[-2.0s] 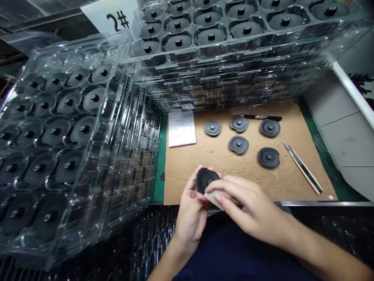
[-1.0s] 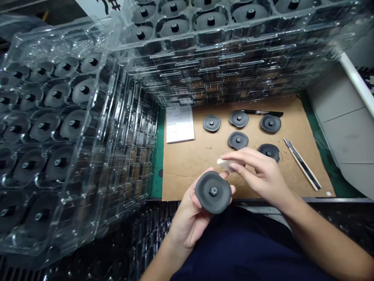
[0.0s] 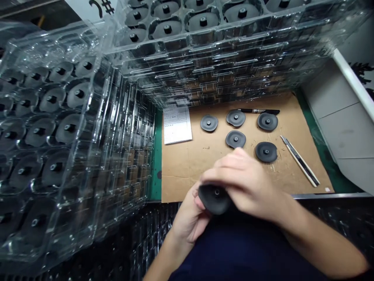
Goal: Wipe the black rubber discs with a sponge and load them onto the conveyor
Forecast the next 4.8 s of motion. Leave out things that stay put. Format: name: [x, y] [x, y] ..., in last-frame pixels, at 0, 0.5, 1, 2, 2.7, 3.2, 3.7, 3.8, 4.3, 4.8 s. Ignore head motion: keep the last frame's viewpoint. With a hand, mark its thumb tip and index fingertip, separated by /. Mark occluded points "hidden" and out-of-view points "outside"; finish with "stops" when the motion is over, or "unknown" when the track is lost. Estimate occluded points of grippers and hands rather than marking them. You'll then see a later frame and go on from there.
black rubber disc: [206, 192] [204, 192] [212, 188] [213, 204] [211, 197] [217, 201] [211, 195] [210, 193] [211, 190] [204, 187]
cream wedge sponge: [226, 173] [228, 176] [203, 192] hidden hidden hidden [208, 167] [228, 161] [225, 177] [230, 189]
right hand: [216, 188]/[200, 189] [230, 174]/[222, 171] [227, 202]/[213, 187] [216, 192]/[198, 193] [228, 194]/[222, 193] [218, 192]/[202, 190] [221, 175]/[208, 173] [229, 165]/[220, 161] [238, 183]/[223, 173] [231, 189]/[220, 185]

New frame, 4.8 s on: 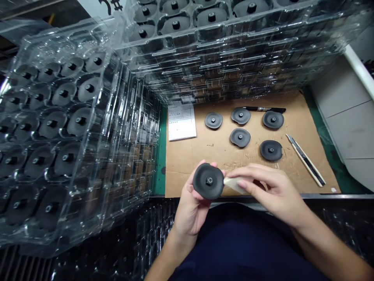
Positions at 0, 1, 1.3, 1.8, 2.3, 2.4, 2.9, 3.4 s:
black rubber disc: [209, 181] [212, 182] [217, 190] [218, 201] [221, 202] [222, 190] [213, 191] [221, 190]
cream wedge sponge: [234, 184] [221, 193] [222, 168] [242, 196] [223, 188] [214, 185] hidden hidden
left hand: [204, 187]/[205, 164] [211, 189]/[207, 163] [203, 195]/[214, 171] [195, 228]/[214, 189] [219, 214]/[232, 196] [212, 214]/[223, 187] [182, 220]/[207, 190] [234, 235]/[197, 194]
right hand: [235, 184]/[224, 180] [228, 198]/[213, 191] [232, 175]/[215, 172] [242, 195]/[233, 189] [234, 212]/[212, 208] [241, 190]/[223, 186] [220, 177]/[212, 172] [248, 215]/[235, 206]

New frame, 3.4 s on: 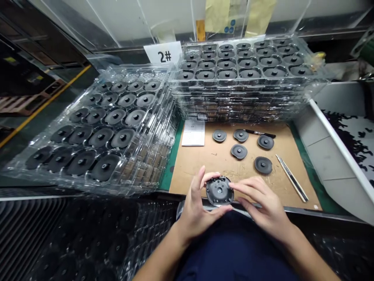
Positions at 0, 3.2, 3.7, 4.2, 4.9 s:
black rubber disc: [220, 190] [189, 159] stops
empty clear plastic tray: hidden [43, 133] [41, 135] outside outside
left hand: [227, 208]/[207, 167] [63, 174]/[62, 168] [32, 163]/[30, 158] outside [121, 28]/[118, 29]

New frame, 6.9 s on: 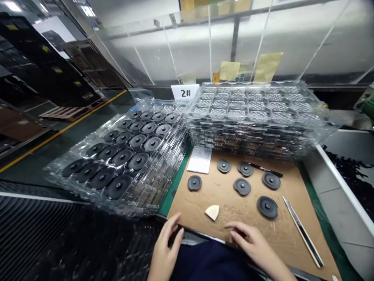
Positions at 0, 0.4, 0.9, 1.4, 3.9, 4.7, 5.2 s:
black rubber disc: [195, 183] [198, 185] [208, 199] [212, 223] [221, 208] [221, 205] [216, 208]
cream wedge sponge: [213, 212] [213, 215] hidden hidden [207, 209] [237, 200] [223, 227]
left hand: [179, 229]/[179, 215] [204, 189]/[192, 173] [212, 211]/[200, 186] [203, 206]/[224, 217] [222, 205]/[227, 200] [216, 201]/[218, 191] [218, 209]/[217, 191]
right hand: [229, 232]/[223, 230] [217, 208]/[211, 208] [212, 191]/[214, 202] [210, 202]/[209, 211] [223, 202]/[212, 197] [237, 200]/[232, 189] [229, 217]/[220, 206]

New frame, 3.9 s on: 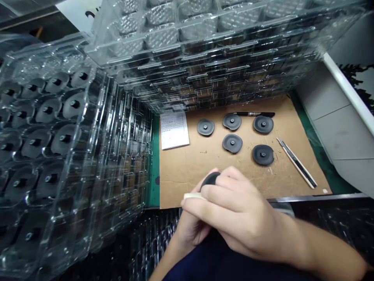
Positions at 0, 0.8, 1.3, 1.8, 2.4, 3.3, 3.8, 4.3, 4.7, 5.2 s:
black rubber disc: [212, 186] [210, 179] [204, 192] [210, 200] [206, 197] [205, 190] [201, 195] [200, 201] [193, 197] [203, 202]
cream wedge sponge: [193, 196] [226, 166] [217, 208] [201, 195] [198, 186] [195, 175] [226, 177] [188, 191] [232, 207] [196, 204]
left hand: [210, 193]/[217, 175] [202, 185]/[203, 165] [206, 203]/[200, 170] [212, 203]/[214, 177] [189, 206]/[209, 174] [191, 200]/[200, 175] [186, 203]/[200, 175] [197, 200]/[200, 177] [177, 206]/[191, 178] [192, 212]/[196, 180]
right hand: [210, 196]/[191, 193] [230, 176]/[219, 162] [225, 206]/[208, 198] [216, 195]/[199, 194] [232, 194]/[225, 193] [215, 176]/[202, 174] [230, 179]/[222, 173] [209, 197]/[193, 192] [235, 204]/[227, 198] [223, 213]/[205, 211]

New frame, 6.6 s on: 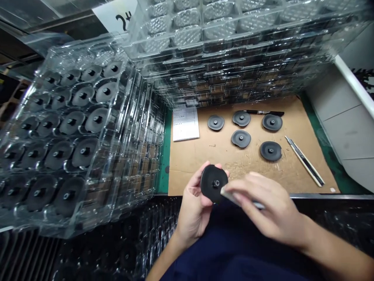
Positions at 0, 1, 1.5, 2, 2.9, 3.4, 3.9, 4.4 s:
black rubber disc: [214, 184] [217, 179] [222, 184] [218, 182] [211, 177] [217, 182] [215, 187] [214, 187]
cream wedge sponge: [231, 196] [227, 176] [225, 166] [220, 171] [209, 181] [224, 165] [240, 190] [224, 176]
left hand: [215, 200]/[210, 165] [203, 182]/[216, 164] [215, 186]/[221, 173] unknown
right hand: [235, 195]/[222, 189] [233, 182]/[225, 180] [230, 172]/[213, 171] [227, 171]/[211, 170] [214, 188]/[200, 181] [238, 169]/[221, 166] [241, 186]/[233, 182] [229, 181]/[214, 173]

